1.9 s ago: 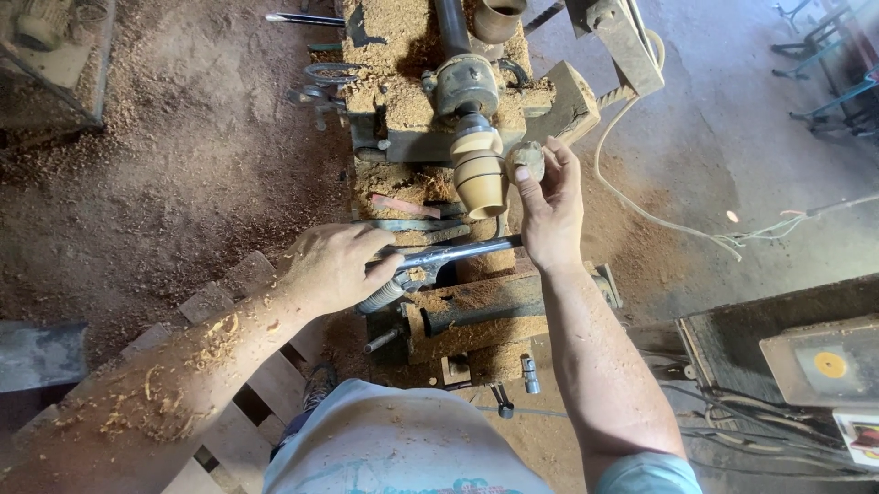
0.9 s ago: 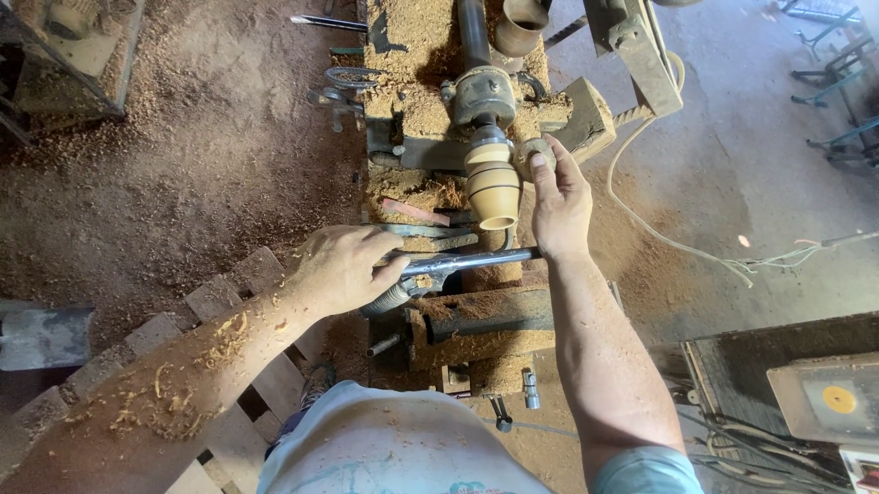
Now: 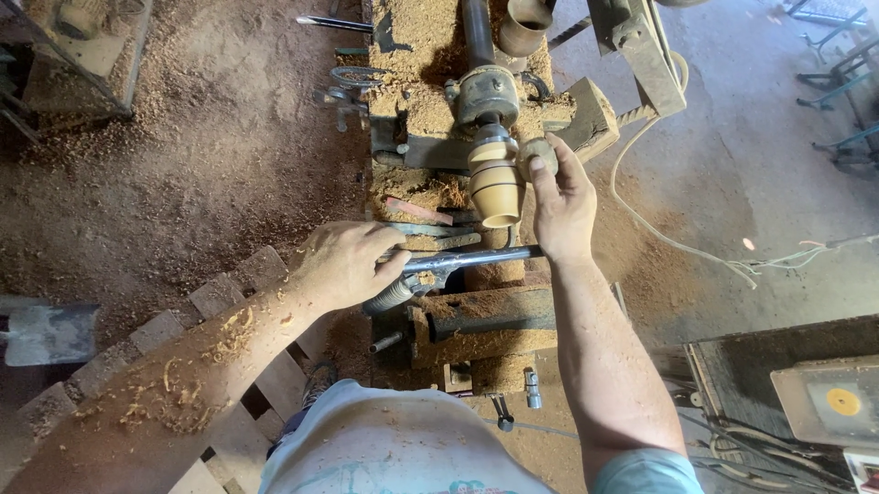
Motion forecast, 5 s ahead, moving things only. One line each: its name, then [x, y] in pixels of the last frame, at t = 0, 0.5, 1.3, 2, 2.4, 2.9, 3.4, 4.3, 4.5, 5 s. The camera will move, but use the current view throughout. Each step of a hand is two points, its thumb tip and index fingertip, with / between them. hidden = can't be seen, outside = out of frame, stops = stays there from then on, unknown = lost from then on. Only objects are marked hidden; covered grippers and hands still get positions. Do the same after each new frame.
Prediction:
round grey-brown polishing block: [536, 158] [536, 182] [531, 231] [517, 231] [516, 230] [528, 238] [500, 255] [495, 234] stops
left hand: [403, 254]/[402, 249] [403, 255]/[400, 247] [405, 256]/[402, 247] [405, 254]/[404, 243] [403, 252]/[402, 241] [408, 256]/[402, 246] [489, 286]/[467, 240] [494, 255]/[477, 227] stops
right hand: [536, 162]/[546, 136] [526, 194]/[550, 167] [515, 245]/[554, 209] [489, 244]/[545, 228] [489, 245]/[544, 226] [506, 250]/[548, 231] [483, 275]/[525, 249] [502, 249]/[511, 247] stops

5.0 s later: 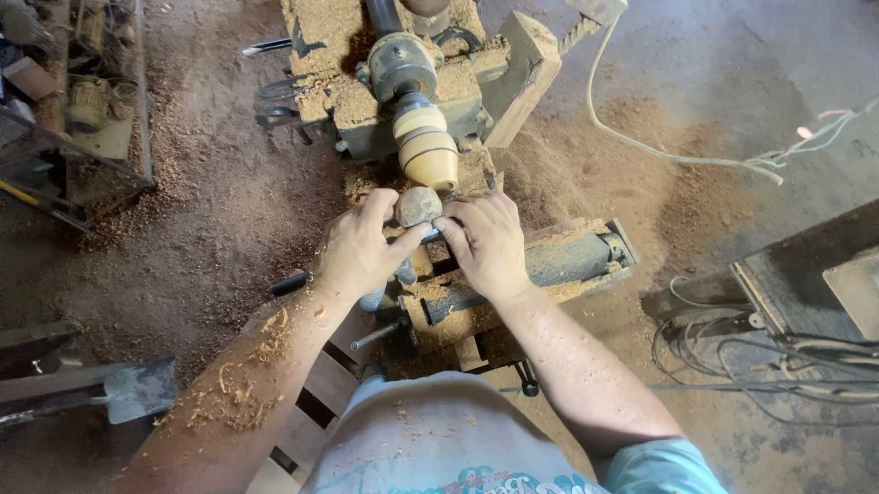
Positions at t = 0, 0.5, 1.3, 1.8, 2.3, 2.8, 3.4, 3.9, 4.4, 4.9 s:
round grey-brown polishing block: [418, 207] [393, 189] [360, 158] [360, 142] [368, 147] [371, 148] [364, 143] [357, 131] [371, 131] [375, 131]
left hand: [426, 228]/[396, 204] [395, 195]/[378, 176] [357, 154]/[354, 140] [349, 126]/[362, 133] [366, 126]/[382, 142] [360, 130]/[373, 139] [355, 130]/[368, 133] [363, 122]/[361, 111] [380, 133]/[372, 111] [386, 138]/[374, 109]
right hand: [435, 221]/[445, 214] [430, 225]/[436, 213] [419, 227]/[421, 214] [423, 242]/[428, 212] [434, 243]/[438, 217] [437, 242]/[438, 217] [430, 239]/[434, 213] [443, 233]/[447, 220] [423, 231]/[429, 213] [426, 229]/[433, 212]

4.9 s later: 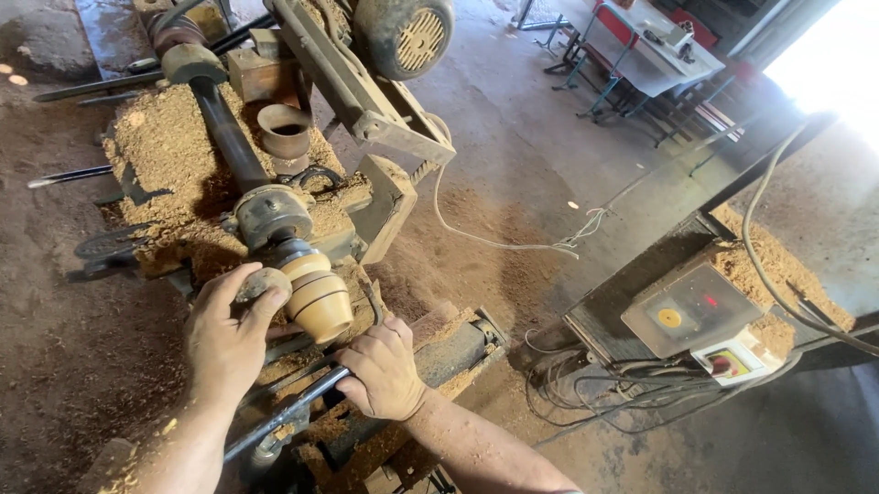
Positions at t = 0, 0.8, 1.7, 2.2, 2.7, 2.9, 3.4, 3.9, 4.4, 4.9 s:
round grey-brown polishing block: [264, 290] [263, 290] [244, 283] [246, 290] [240, 291] [240, 287] [254, 300] stops
left hand: [278, 296]/[258, 267] [278, 295]/[258, 269] [258, 275]/[229, 257] [263, 283]/[235, 264] [257, 273]/[228, 262] [258, 275]/[226, 264] [274, 297]/[248, 284] stops
right hand: [344, 387]/[342, 362] [361, 393]/[353, 361] [363, 412]/[363, 375] [356, 416]/[359, 378] [354, 417]/[352, 379] stops

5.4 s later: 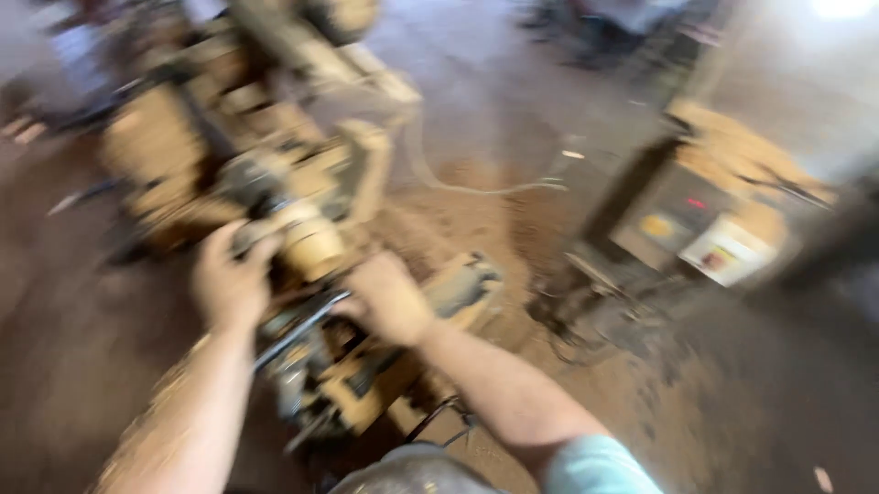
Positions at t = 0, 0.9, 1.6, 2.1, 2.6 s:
round grey-brown polishing block: [255, 239] [250, 235] [281, 242] [301, 244] [274, 231]
left hand: [278, 238]/[245, 224] [271, 232]/[238, 220] [311, 247]/[278, 224] [324, 248]/[301, 226] [288, 230]/[264, 213]

